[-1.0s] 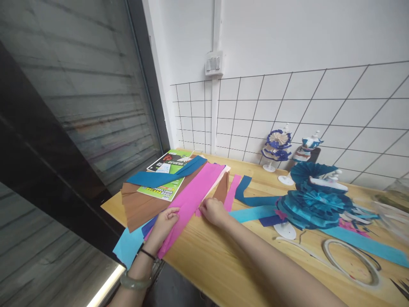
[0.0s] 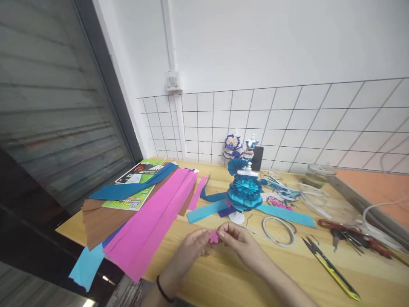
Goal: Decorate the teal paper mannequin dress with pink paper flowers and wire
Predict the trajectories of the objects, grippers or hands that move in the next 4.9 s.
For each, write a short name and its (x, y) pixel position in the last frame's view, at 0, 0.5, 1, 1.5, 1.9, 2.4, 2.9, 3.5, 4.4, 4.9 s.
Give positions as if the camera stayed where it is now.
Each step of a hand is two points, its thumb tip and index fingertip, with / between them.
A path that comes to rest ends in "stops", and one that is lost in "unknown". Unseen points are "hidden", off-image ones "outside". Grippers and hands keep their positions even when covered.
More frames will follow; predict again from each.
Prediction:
small pink paper flower: (214, 238) (249, 245) (252, 230) (244, 216) (244, 214) (245, 212) (244, 211) stops
left hand: (209, 232)/(217, 239) (252, 246)/(248, 247) (247, 226)/(242, 221) (239, 213)/(239, 211) (240, 213)/(240, 210) (241, 213)/(242, 209) (241, 213)/(243, 211) (241, 215)/(242, 213) (238, 218)/(236, 213) (235, 219)/(235, 213)
right hand: (219, 231)/(219, 239) (255, 242)/(249, 247) (257, 232)/(252, 234) (248, 217)/(244, 218) (247, 215)/(243, 216) (245, 213)/(243, 214) (244, 212)/(245, 215) (245, 212)/(246, 216) (282, 189)/(283, 204) (250, 161)/(244, 161)

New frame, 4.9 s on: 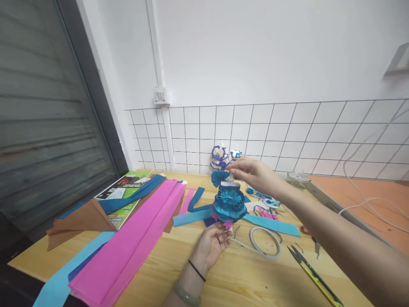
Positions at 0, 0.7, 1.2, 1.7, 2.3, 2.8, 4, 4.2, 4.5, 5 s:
white tape backing strip: hidden hidden hidden hidden hidden hidden (249, 256) (260, 271) (257, 273) (251, 276)
left hand: (222, 232)/(222, 225) (222, 232)/(221, 226) (222, 229)/(223, 224) (220, 224)/(221, 224) (219, 230)/(220, 225) (207, 231)/(205, 226) (259, 286)/(263, 292) (258, 277)/(260, 283) (254, 257)/(260, 270) (259, 272)/(258, 268)
right hand: (231, 172)/(226, 172) (235, 175)/(229, 170) (234, 171)/(228, 162) (235, 173)/(228, 168) (266, 207)/(266, 203) (269, 285)/(270, 295) (252, 260)/(251, 274) (260, 263)/(256, 271) (254, 268)/(250, 266) (248, 274)/(247, 278)

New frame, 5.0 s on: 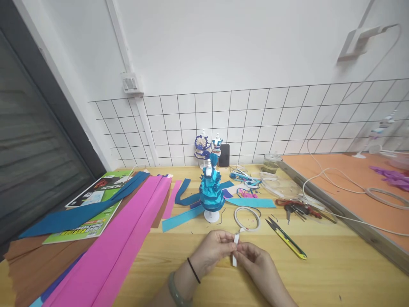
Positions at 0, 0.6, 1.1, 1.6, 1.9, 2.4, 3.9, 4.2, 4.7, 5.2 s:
white tape backing strip: (235, 252) (231, 258) (231, 261) (230, 256) (229, 256) (228, 258) (231, 261) (230, 262) (247, 262) (238, 247)
left hand: (242, 247)/(241, 243) (243, 251)/(239, 245) (242, 253)/(237, 246) (241, 248)/(235, 241) (240, 247)/(235, 241) (241, 249)/(239, 245) (243, 257)/(241, 250) (242, 255)/(239, 249) (233, 237)/(227, 229) (234, 244)/(224, 221)
right hand: (233, 251)/(232, 254) (236, 260)/(237, 272) (253, 239)/(247, 237) (242, 226)/(239, 229) (241, 229)/(236, 233) (236, 232)/(239, 242) (245, 243)/(244, 249) (247, 240)/(246, 247) (244, 242)/(244, 252) (240, 242)/(239, 251)

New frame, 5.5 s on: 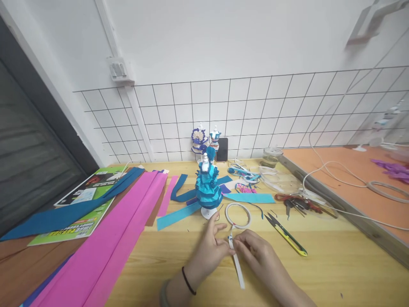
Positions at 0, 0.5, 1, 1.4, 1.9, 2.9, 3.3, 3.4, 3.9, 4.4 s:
yellow and black thread snips: (286, 235) (286, 235) (273, 223) (280, 238) (243, 242) (241, 242) (240, 243) (242, 244) (260, 248) (275, 242)
white tape backing strip: (237, 264) (230, 267) (232, 264) (234, 262) (233, 264) (232, 266) (226, 266) (225, 264) (221, 260) hidden
left hand: (232, 247)/(220, 216) (232, 243)/(236, 244) (232, 234)/(229, 238) (229, 227)/(225, 231) (231, 229)/(225, 233) (230, 230)/(225, 233) (226, 227)/(222, 230) (226, 226)/(222, 230) (215, 225)/(216, 225) (214, 222)/(213, 223)
right hand: (238, 241)/(236, 249) (238, 241)/(236, 251) (272, 233)/(265, 225) (279, 234)/(271, 230) (243, 246)/(242, 253) (239, 243)/(241, 253) (240, 247)/(236, 250) (242, 248)/(236, 245) (261, 252)/(252, 245) (270, 242)/(264, 232)

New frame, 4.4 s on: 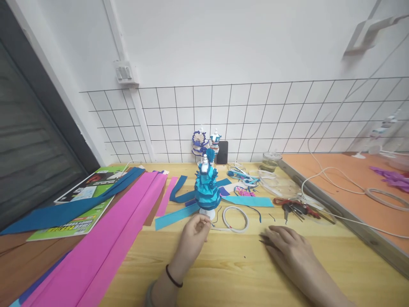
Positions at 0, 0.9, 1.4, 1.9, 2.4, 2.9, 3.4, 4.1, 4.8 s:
yellow and black thread snips: (272, 246) (287, 251) stops
left hand: (211, 223)/(211, 224) (221, 229)/(223, 228) (221, 228)/(220, 230) (215, 229)/(219, 234) (216, 234)/(220, 231) (224, 236)/(223, 237) (205, 213)/(207, 215) stops
right hand: (267, 245)/(261, 235) (223, 227)/(220, 228) (222, 226)/(214, 229) (222, 231)/(215, 229) (225, 232)/(216, 227) (226, 218)/(233, 232) (221, 226)/(216, 226) (218, 225)/(217, 223) (213, 214)/(219, 213)

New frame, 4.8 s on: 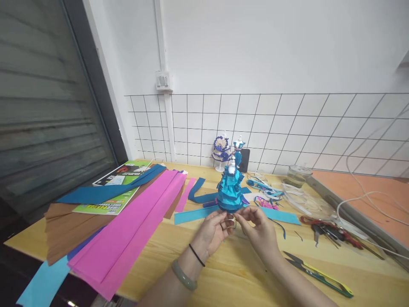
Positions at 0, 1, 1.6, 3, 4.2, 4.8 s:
right hand: (237, 216)/(243, 216) (235, 211)/(244, 214) (234, 211)/(248, 221) (232, 214)/(245, 219) (234, 222)/(228, 215) (235, 224)/(232, 225)

